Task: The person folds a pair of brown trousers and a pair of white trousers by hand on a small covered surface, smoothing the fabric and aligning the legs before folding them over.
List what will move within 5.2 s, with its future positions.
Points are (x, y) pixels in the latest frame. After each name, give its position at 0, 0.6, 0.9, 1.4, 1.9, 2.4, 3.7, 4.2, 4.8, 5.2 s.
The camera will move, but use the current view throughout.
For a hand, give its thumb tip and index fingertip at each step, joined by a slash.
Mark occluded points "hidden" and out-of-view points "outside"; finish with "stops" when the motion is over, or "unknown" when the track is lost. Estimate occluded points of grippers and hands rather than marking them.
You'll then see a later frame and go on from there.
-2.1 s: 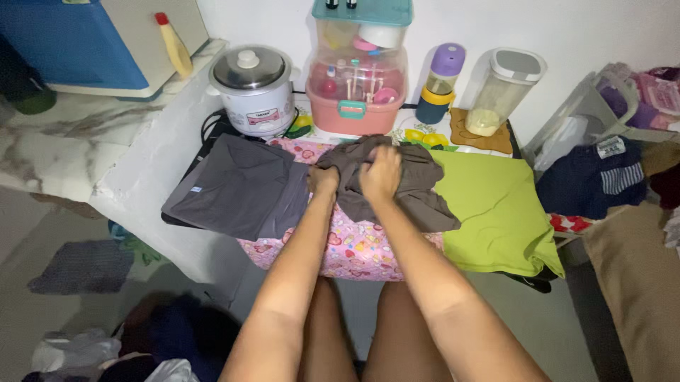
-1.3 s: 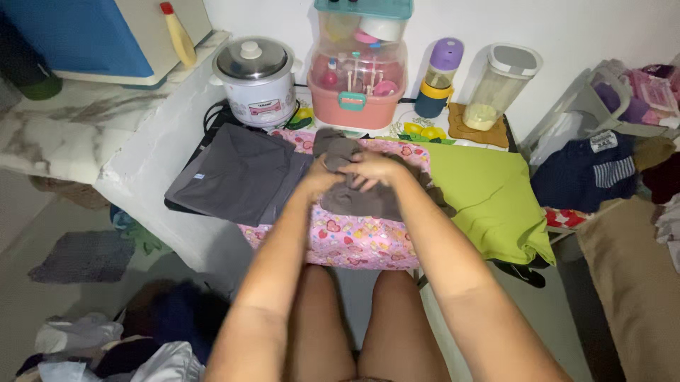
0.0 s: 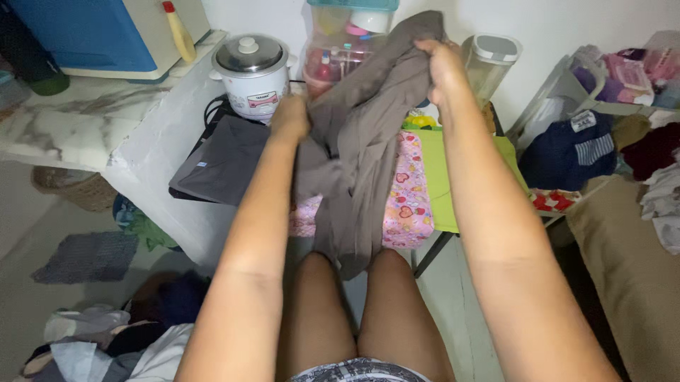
brown trousers: (359, 149) (354, 164) (350, 165) (350, 167) (349, 164) (346, 170) (343, 184) (350, 186) (352, 184) (359, 180)
left hand: (300, 120)/(301, 107) (293, 76)/(291, 78) (278, 61)/(286, 51) (268, 57)/(271, 47) (275, 66)/(267, 41) (284, 61)/(274, 56) (269, 74)/(275, 63) (372, 98)/(364, 100) (366, 117)/(365, 92) (353, 115)/(353, 112)
right hand: (415, 45)/(417, 38) (405, 83)/(424, 72) (418, 65)/(413, 56) (435, 66)/(431, 53) (423, 64)/(434, 62) (422, 76)/(420, 71) (412, 102)/(410, 97) (373, 81)/(371, 77) (394, 51)/(394, 48) (421, 43)/(422, 38)

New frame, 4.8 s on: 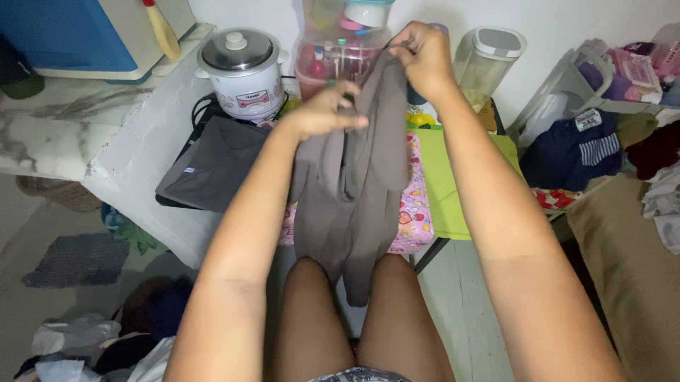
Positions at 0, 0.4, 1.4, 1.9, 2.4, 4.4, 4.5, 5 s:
brown trousers: (351, 191) (358, 186) (351, 198) (356, 197) (351, 203) hidden (336, 162) (336, 174)
left hand: (366, 122)/(364, 94) (351, 119)/(352, 115) (331, 75)/(334, 77) (370, 87)/(358, 77) (353, 66)/(360, 47) unknown
right hand: (395, 49)/(395, 45) (423, 40)/(425, 35) (373, 82)/(376, 75) (372, 57)/(376, 52) (341, 103)/(365, 70) (374, 168)/(373, 161) (387, 151)/(389, 144) (322, 203)/(331, 198)

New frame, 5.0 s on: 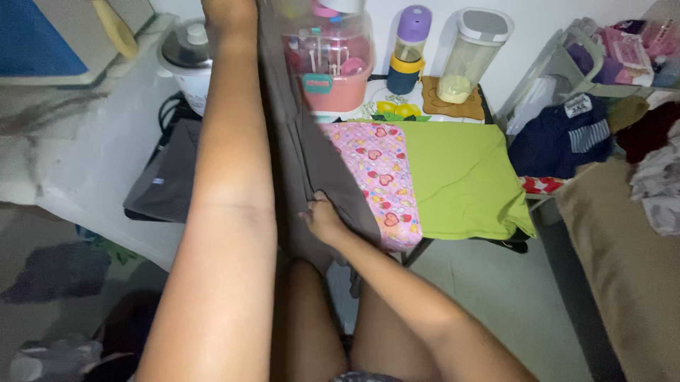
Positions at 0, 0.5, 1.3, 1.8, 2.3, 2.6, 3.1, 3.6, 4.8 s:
brown trousers: (317, 180) (354, 43) (322, 185) (327, 172) (327, 172) (327, 173) (326, 172) (328, 173) (303, 136)
right hand: (305, 212)/(314, 206) (427, 7)/outside (360, 158)/(362, 159) (378, 151)/(376, 147) (371, 167)/(365, 161) (365, 166)/(360, 158) (367, 196)/(371, 185) (364, 189)/(370, 182) (416, 128)/(418, 129)

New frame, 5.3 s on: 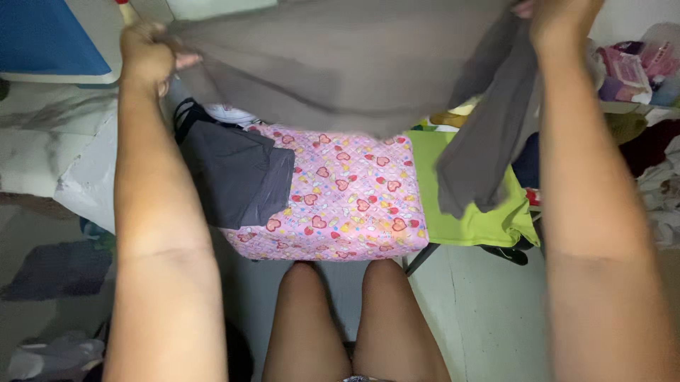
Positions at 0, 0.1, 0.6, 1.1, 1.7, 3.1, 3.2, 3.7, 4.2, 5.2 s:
brown trousers: (361, 66) (366, 59) (364, 108) (378, 17) (349, 165) (346, 159) stops
left hand: (167, 48)/(159, 24) (154, 27)/(151, 4) (204, 39)/(186, 23) (162, 19)/(168, 17) (192, 164)/(187, 160) (354, 206)/(360, 196) (353, 201)/(358, 196) (345, 194)/(354, 187) stops
right hand: outside outside (529, 40)/(528, 39) (559, 28)/(567, 17) (409, 215)/(410, 211) (386, 202)/(382, 195) (403, 196)/(401, 189) (460, 200)/(461, 193) (446, 203)/(448, 192) (441, 204)/(443, 195)

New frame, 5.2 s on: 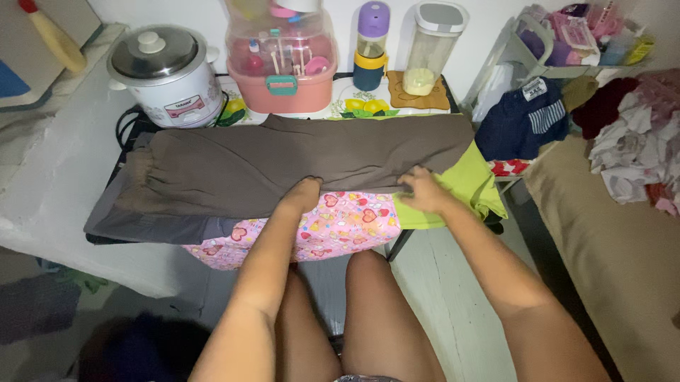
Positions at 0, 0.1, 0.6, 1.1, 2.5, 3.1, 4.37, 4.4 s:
brown trousers: (302, 157) (302, 158) (300, 158) (295, 159) (298, 160) (307, 156) (311, 150) (312, 148)
left hand: (310, 192)/(319, 184) (310, 191)/(320, 184) (310, 191)/(320, 185) (311, 192)/(318, 187) (314, 190)/(319, 188) (315, 192)/(319, 188) (266, 156)/(271, 153) (265, 152)/(269, 149)
right hand: (406, 192)/(406, 183) (403, 196)/(404, 187) (423, 167)/(429, 166) (427, 138)/(435, 132) (470, 130)/(474, 124) (488, 96)/(488, 93) (510, 86)/(508, 86) (523, 71)/(516, 73)

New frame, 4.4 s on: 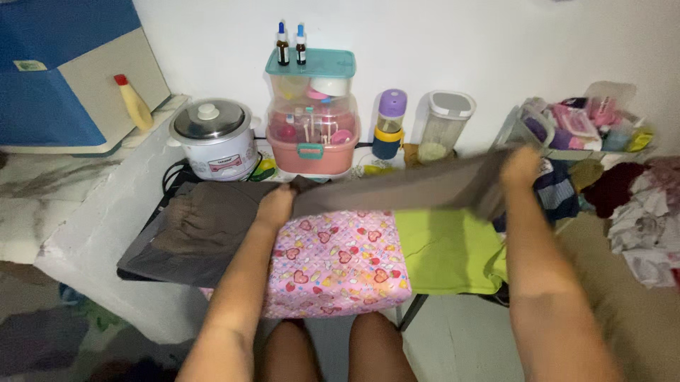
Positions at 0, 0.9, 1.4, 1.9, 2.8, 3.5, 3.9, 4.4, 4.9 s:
brown trousers: (331, 197) (336, 224) (333, 180) (326, 185) (310, 226) (315, 219) stops
left hand: (289, 197)/(293, 195) (253, 248)/(256, 244) (134, 176)/(130, 169) (45, 139)/(41, 130) (194, 164)/(179, 148) (286, 269)/(282, 250) (260, 269)/(275, 256) (258, 265)/(262, 263) (261, 277)/(264, 266)
right hand: (528, 143)/(522, 144) (524, 182)/(521, 177) (536, 148)/(531, 145) unknown

